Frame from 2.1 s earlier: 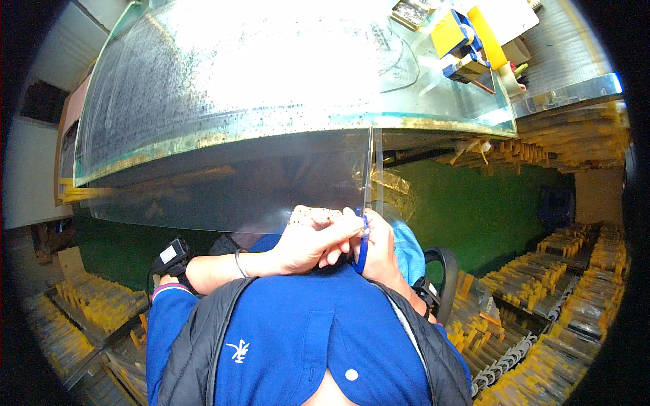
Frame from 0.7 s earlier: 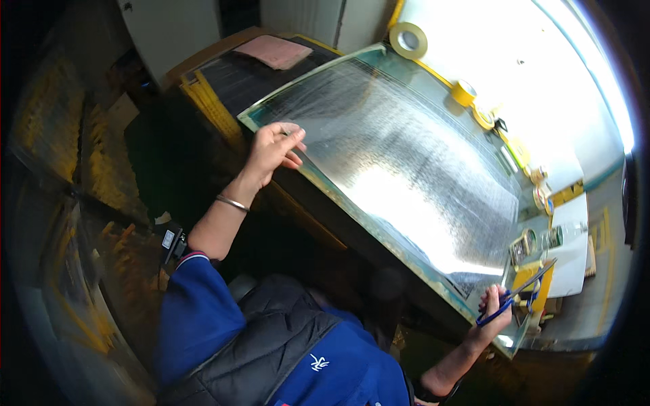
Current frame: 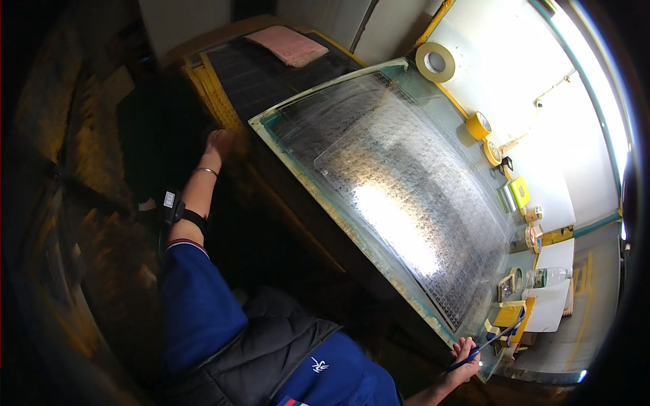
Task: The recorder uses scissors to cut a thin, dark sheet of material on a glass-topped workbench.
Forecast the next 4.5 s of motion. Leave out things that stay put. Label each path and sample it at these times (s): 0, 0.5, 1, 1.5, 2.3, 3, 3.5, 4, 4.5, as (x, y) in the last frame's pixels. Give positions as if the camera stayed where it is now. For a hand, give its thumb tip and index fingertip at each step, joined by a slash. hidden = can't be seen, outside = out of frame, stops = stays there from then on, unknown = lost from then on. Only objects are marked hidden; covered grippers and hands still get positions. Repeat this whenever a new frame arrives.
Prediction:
blue-handled scissors: (483, 346) (478, 348) (465, 362) (443, 355) (403, 396) (398, 389) stops
thin translucent plastic sheet: hidden hidden (435, 178) (410, 249) (437, 274) (433, 277) (416, 286) (396, 296) (382, 300)
left hand: (231, 140)/(231, 139) (218, 97)/(217, 98) (347, 230)/(355, 230) (211, 151)/(234, 139) (426, 356)/(419, 354) (423, 359)/(420, 358) (412, 365)/(410, 365) (395, 378)/(394, 378) (382, 387)/(384, 386)
right hand: (471, 339)/(469, 339) (466, 342)/(464, 343) (453, 355)/(450, 354) (424, 350)/(424, 350) outside/(371, 404) (392, 396)/(367, 403) (382, 394)/(365, 400) stops

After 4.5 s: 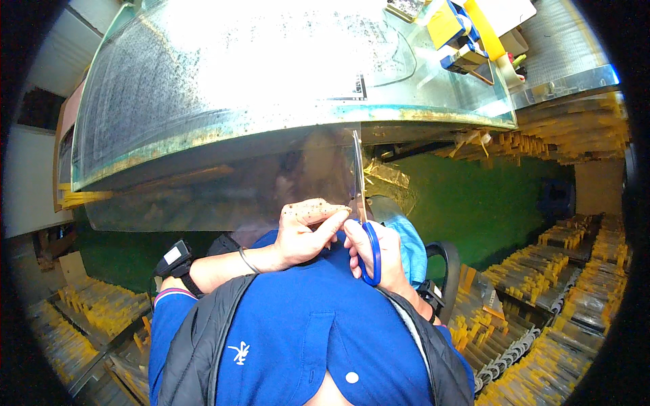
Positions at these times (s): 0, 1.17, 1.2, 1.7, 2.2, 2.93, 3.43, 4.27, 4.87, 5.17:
blue-handled scissors: (363, 210) (367, 224) (367, 223) (363, 214) (361, 208) (367, 207) (370, 197) (393, 130) (368, 70) (361, 129)
thin translucent plastic sheet: (229, 152) (223, 115) (223, 115) (228, 110) (234, 119) (237, 142) (239, 149) (244, 128) (220, 48) (184, 76)
left hand: (343, 218)/(348, 215) (318, 171)/(325, 181) (319, 170)/(325, 181) (332, 170)/(334, 174) (344, 184)/(348, 188) (356, 213)/(352, 227) (362, 228)/(358, 242) (343, 238)/(339, 251) (52, 85)/(125, 68) outside
right hand: (347, 227)/(347, 244) (359, 247)/(364, 253) (360, 247)/(364, 253) (349, 238)/(356, 254) (343, 229)/(353, 243) (348, 228)/(350, 237) (352, 210)/(356, 227) (377, 145)/(392, 135) (343, 94)/(357, 90) (316, 155)/(327, 157)

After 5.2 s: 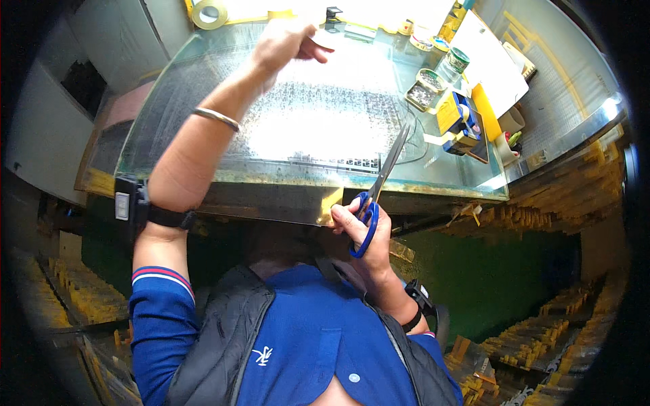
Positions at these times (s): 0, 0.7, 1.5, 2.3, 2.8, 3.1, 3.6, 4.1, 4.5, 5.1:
blue-handled scissors: (374, 193) (363, 255) (355, 257) (361, 256) (366, 254) (366, 254) (372, 262) (361, 259) stops
thin translucent plastic sheet: (259, 127) (263, 147) (266, 160) (263, 181) (263, 196) (261, 199) (265, 164) (263, 157) (265, 161) (273, 177)
left hand: (314, 27)/(322, 36) (338, 208)/(345, 209) (350, 217)/(355, 218) (349, 245)/(353, 247) (348, 263)/(354, 262) (346, 267)/(351, 267) (340, 233)/(345, 236) (330, 212)/(333, 222) (338, 219)/(339, 226) (350, 236)/(351, 243)
right hand: (339, 207)/(347, 210) (370, 269)/(342, 281) (345, 268)/(337, 286) (346, 268)/(344, 282) (352, 267)/(347, 279) (353, 266)/(347, 280) (353, 277)/(355, 289) (356, 277)/(357, 287) (349, 275)/(352, 292) (344, 273)/(351, 284)

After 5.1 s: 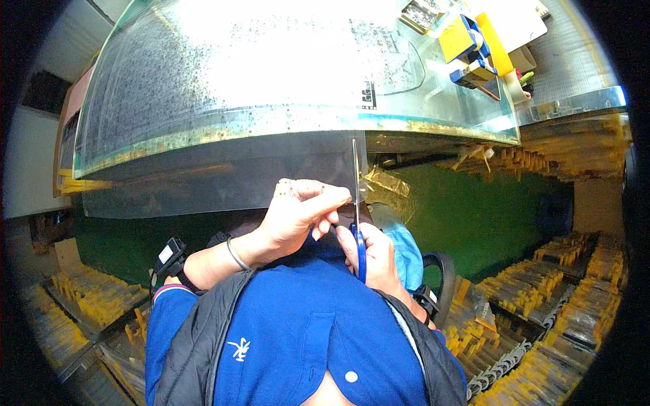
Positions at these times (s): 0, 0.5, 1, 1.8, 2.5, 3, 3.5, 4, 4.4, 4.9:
blue-handled scissors: (357, 213) (363, 210) (365, 206) (394, 171) (400, 148) (386, 152) (363, 213) (353, 218) (356, 216) (359, 216)
thin translucent plastic sheet: (234, 130) (237, 147) (239, 158) (206, 108) (209, 72) (226, 73) (224, 87) (227, 103) (222, 119) (223, 140)
left hand: (343, 194)/(344, 201) (351, 217)/(352, 228) (356, 229)/(352, 243) (99, 168)/(99, 154) outside (326, 190)/(320, 192) (334, 157)/(340, 156) (343, 167)/(349, 169) (339, 182)/(344, 181) (340, 203)/(343, 206)
right hand: (339, 235)/(348, 246) (345, 231)/(349, 241) (346, 225)/(351, 233) (354, 187)/(354, 187) (351, 165)/(370, 158) (356, 164)/(355, 171) (384, 221)/(341, 255) (339, 237)/(334, 254) (339, 235)/(338, 249) (342, 235)/(342, 250)

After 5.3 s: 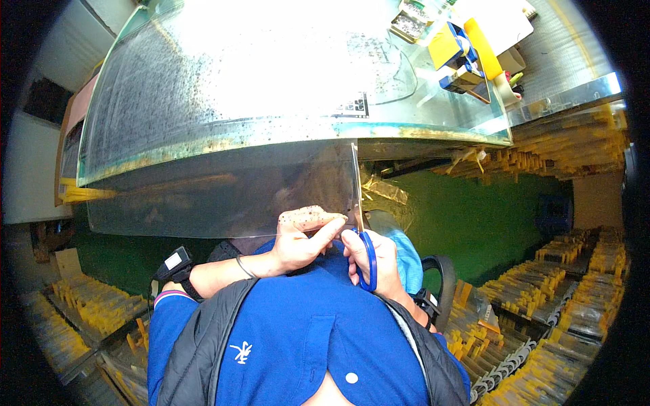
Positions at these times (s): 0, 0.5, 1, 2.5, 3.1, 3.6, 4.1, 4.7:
blue-handled scissors: (360, 218) (363, 215) (354, 229) (356, 217) (362, 211) (361, 206) (424, 183) (370, 134)
thin translucent plastic sheet: (229, 162) (230, 170) (218, 120) (230, 141) (233, 158) (232, 165) (221, 152) (203, 89)
left hand: (339, 225)/(343, 222) (338, 233)/(343, 230) (307, 173)/(314, 179) (339, 202)/(340, 207) (348, 224)/(348, 234) (350, 231)/(347, 246) (331, 225)/(334, 232) outside
right hand: (344, 234)/(343, 250) (347, 232)/(345, 247) (347, 251)/(354, 260) (339, 237)/(345, 249) (346, 231)/(350, 241) (344, 220)/(345, 230) (376, 187)/(384, 178) (323, 157)/(332, 162)

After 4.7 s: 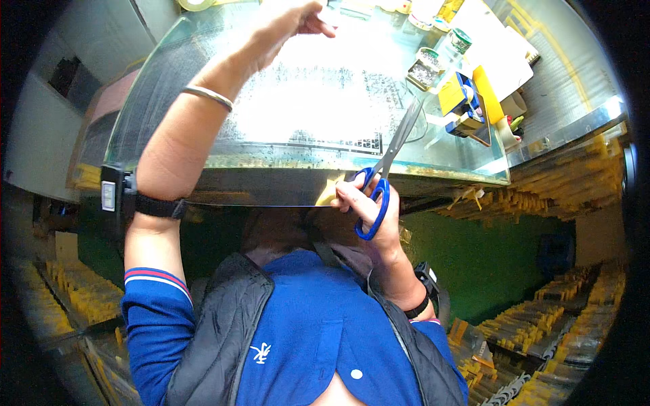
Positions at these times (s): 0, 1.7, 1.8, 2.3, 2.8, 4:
blue-handled scissors: (384, 167) (360, 242) (360, 241) (363, 237) (367, 235) (364, 247)
thin translucent plastic sheet: (254, 112) (261, 139) (261, 144) (260, 159) (259, 175) (260, 141)
left hand: outside/(329, 16) (353, 201)/(357, 200) (352, 205)/(357, 204) (350, 222)/(354, 221) (348, 244)/(353, 241) (335, 195)/(338, 206)
right hand: (344, 183)/(350, 189) (345, 255)/(342, 272) (346, 253)/(343, 270) (347, 249)/(344, 265) (353, 246)/(347, 258) (356, 266)/(359, 276)

